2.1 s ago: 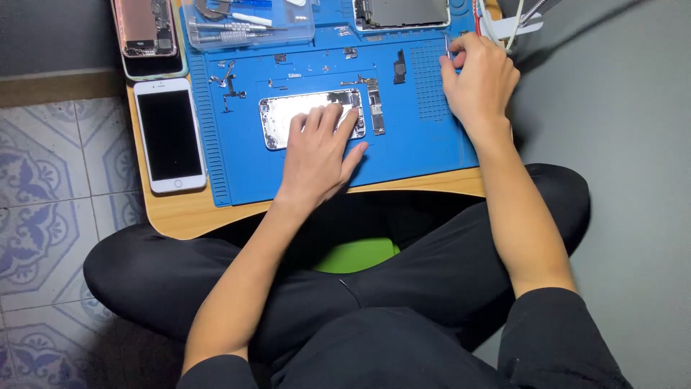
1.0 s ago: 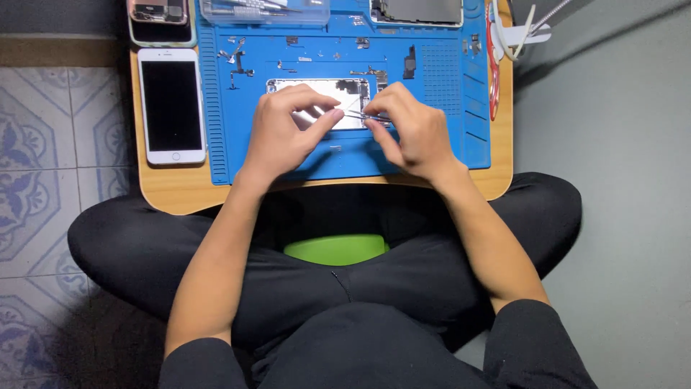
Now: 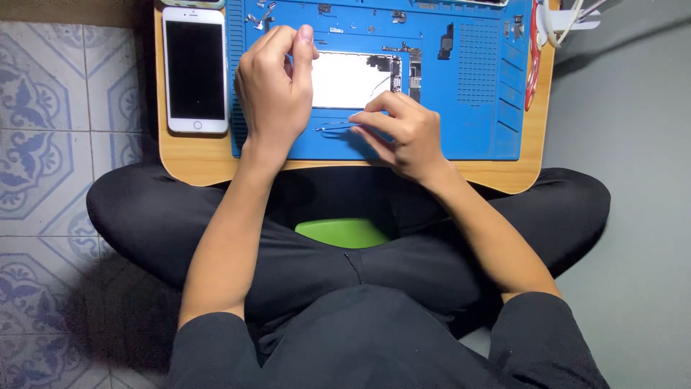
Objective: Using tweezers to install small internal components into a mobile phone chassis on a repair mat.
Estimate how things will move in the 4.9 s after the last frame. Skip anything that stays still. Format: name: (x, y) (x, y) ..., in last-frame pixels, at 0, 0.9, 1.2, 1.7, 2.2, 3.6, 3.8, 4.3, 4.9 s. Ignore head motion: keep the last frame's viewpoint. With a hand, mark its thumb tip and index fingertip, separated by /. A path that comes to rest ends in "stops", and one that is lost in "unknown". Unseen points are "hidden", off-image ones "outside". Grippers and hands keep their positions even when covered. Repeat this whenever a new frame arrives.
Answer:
curved metal tweezers: (343, 125) (393, 104) (399, 103) (401, 97) (399, 97) (400, 100) (399, 101) (415, 91) (419, 88)
left hand: (304, 30)/(309, 63) (363, 78)/(363, 120) (371, 88)/(373, 119) (371, 80)/(382, 107) (374, 84)/(383, 108) (375, 83)/(383, 108) (375, 84)/(384, 109) (373, 82)/(382, 101) (389, 104)/(383, 100)
right hand: (352, 123)/(351, 120) (412, 103)/(408, 105) (418, 103)/(413, 101) (418, 102)/(412, 92) (415, 100)/(407, 93) (414, 100)/(411, 97) (414, 102)/(410, 97) (429, 92)/(423, 94) (423, 87)/(429, 87)

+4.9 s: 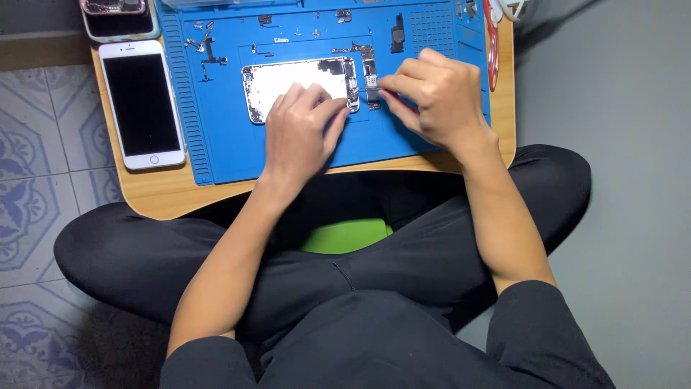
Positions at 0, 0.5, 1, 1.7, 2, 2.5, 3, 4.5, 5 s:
curved metal tweezers: (374, 89) (371, 89) (371, 89) (371, 88) (371, 88) (396, 71) (377, 78) (312, 139) (307, 139)
left hand: (347, 109)/(341, 106) (350, 109)/(348, 104) (350, 107)/(352, 98) (348, 108)/(351, 100) (348, 107)/(350, 99) (346, 109)/(351, 97) (346, 108)/(354, 96) (266, 64)/(268, 66) (279, 71)/(282, 73)
right hand: (377, 87)/(384, 86) (376, 86)/(379, 86) (378, 88)/(382, 86) (382, 85)/(383, 86) (382, 85)/(383, 86) (405, 75)/(403, 69) (382, 82)/(376, 75) (289, 142)/(291, 139) (288, 145)/(290, 142)

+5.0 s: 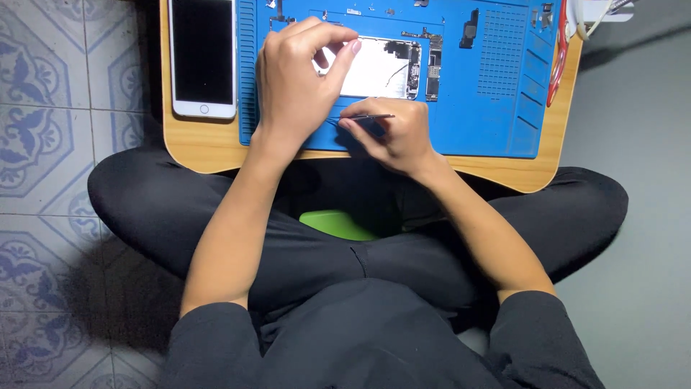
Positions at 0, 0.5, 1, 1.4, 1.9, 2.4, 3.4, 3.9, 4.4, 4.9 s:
curved metal tweezers: (362, 118) (362, 117) (362, 118) (394, 113) (453, 107) (471, 108) (499, 112) (478, 122) (465, 128) (464, 127)
left hand: (355, 40)/(356, 44) (345, 44)/(357, 38) (344, 48)/(358, 42) (353, 59)/(366, 48) (389, 92)/(398, 85) (398, 88)/(403, 85) (420, 110)/(420, 109) (416, 108)/(415, 101) (413, 102)/(413, 97) (414, 100)/(416, 96)
right hand: (341, 120)/(343, 117) (341, 121)/(343, 118) (340, 122)/(342, 118) (367, 112)/(369, 110) (424, 93)/(423, 96) (437, 95)/(437, 98) (470, 104)/(469, 107) (443, 108)/(452, 106) (433, 109)/(436, 111) (429, 109)/(433, 111)

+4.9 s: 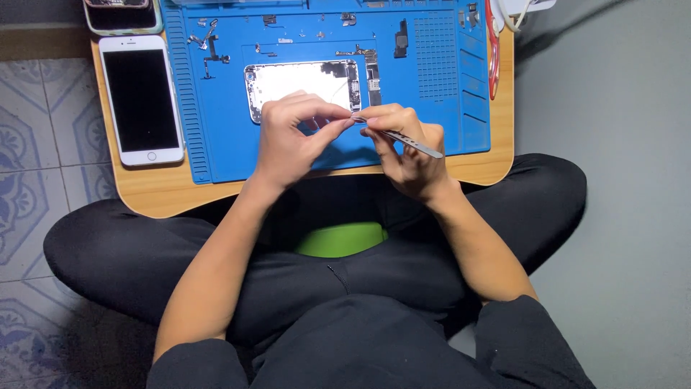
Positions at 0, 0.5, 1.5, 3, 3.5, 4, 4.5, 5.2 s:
curved metal tweezers: (401, 137) (400, 133) (409, 121) stops
right hand: (365, 125)/(369, 126) (366, 122)/(372, 123) (374, 120)/(380, 117) (381, 114)/(382, 114) (379, 116)/(381, 115) stops

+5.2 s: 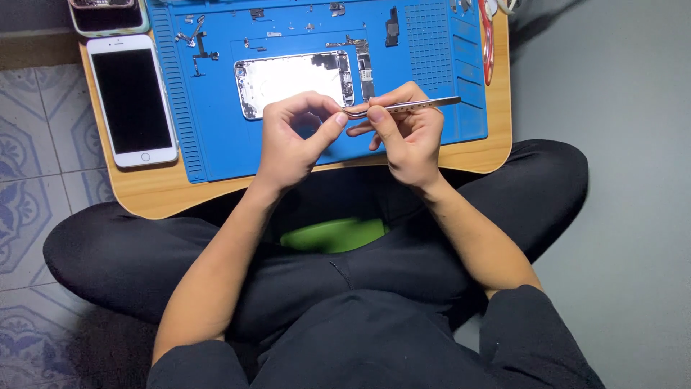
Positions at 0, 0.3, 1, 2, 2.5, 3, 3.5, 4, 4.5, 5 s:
curved metal tweezers: (405, 107) (405, 105) (421, 99) (389, 106) (387, 105) (386, 104) (391, 104) (398, 107) (402, 99) (410, 84)
right hand: (373, 108)/(374, 106) (372, 108)/(374, 106) (386, 97)/(389, 97) (365, 94)/(362, 96) (365, 95)/(361, 96) (364, 96)/(360, 97) (366, 93)/(364, 94) (372, 88)/(369, 88) (378, 85)/(374, 93) (386, 69)/(374, 73)

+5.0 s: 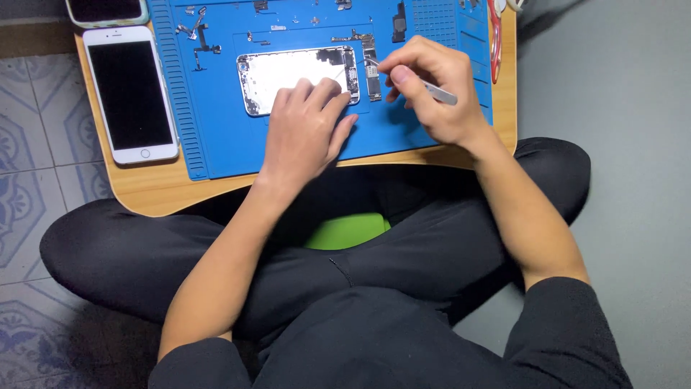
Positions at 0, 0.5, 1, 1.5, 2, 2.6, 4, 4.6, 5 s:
curved metal tweezers: (419, 83) (406, 81) (399, 82) (395, 81) (395, 82) (399, 79) (413, 114) (395, 141) (394, 141)
left hand: (355, 115)/(345, 100) (353, 114)/(345, 100) (354, 114)/(345, 98) (354, 115)/(345, 98) (355, 116)/(346, 98) (353, 113)/(345, 97) (353, 102)/(353, 102) stops
right hand: (395, 68)/(382, 72) (379, 79)/(378, 74) (373, 84)/(373, 79) (369, 83)/(368, 79) (370, 85)/(368, 81) (373, 81)/(372, 76) (377, 105)/(381, 96) (377, 123)/(367, 119) (378, 127)/(367, 117)

